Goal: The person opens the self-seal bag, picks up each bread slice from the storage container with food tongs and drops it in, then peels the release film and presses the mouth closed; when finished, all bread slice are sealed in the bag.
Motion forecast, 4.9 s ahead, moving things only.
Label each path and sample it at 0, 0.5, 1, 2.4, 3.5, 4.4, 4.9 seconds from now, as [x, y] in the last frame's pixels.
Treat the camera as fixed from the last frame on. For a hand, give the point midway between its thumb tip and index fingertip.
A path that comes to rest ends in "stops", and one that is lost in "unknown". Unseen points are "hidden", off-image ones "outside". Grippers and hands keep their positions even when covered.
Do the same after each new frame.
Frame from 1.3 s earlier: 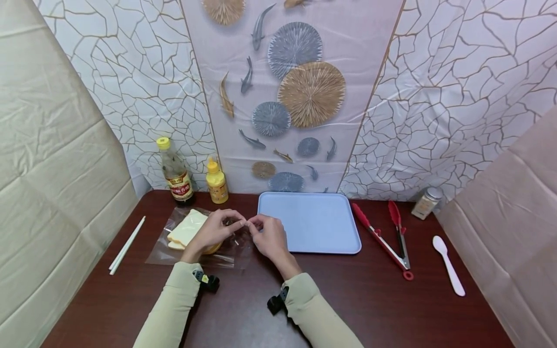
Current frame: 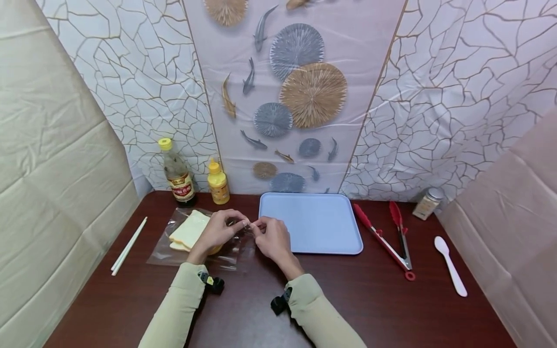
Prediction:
clear self-seal bag with bread slices: [198, 240] [198, 238] [198, 238] [196, 236] [212, 223] [225, 222] [281, 222]
thin clear release film strip: hidden [262, 236] [273, 252] [312, 277] [317, 281] stops
left hand: [252, 219] [248, 215] [248, 215] [237, 200] [220, 170] [214, 164] [245, 175]
right hand: [257, 226] [277, 232] [304, 245] [344, 268] [338, 238] [261, 216] [328, 196]

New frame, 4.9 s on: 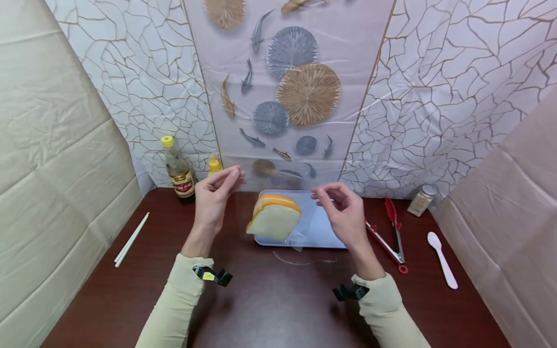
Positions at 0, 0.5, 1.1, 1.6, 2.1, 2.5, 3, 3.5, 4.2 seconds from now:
clear self-seal bag with bread slices: [277, 215] [294, 219] [293, 218] [291, 224] [291, 226] [292, 228] [294, 228] [289, 220] [215, 224]
left hand: [243, 170] [261, 181] [260, 181] [257, 186] [258, 191] [257, 192] [261, 192] [254, 188] [191, 180]
right hand: [322, 191] [338, 186] [339, 185] [339, 189] [341, 195] [337, 197] [338, 194] [330, 187] [262, 185]

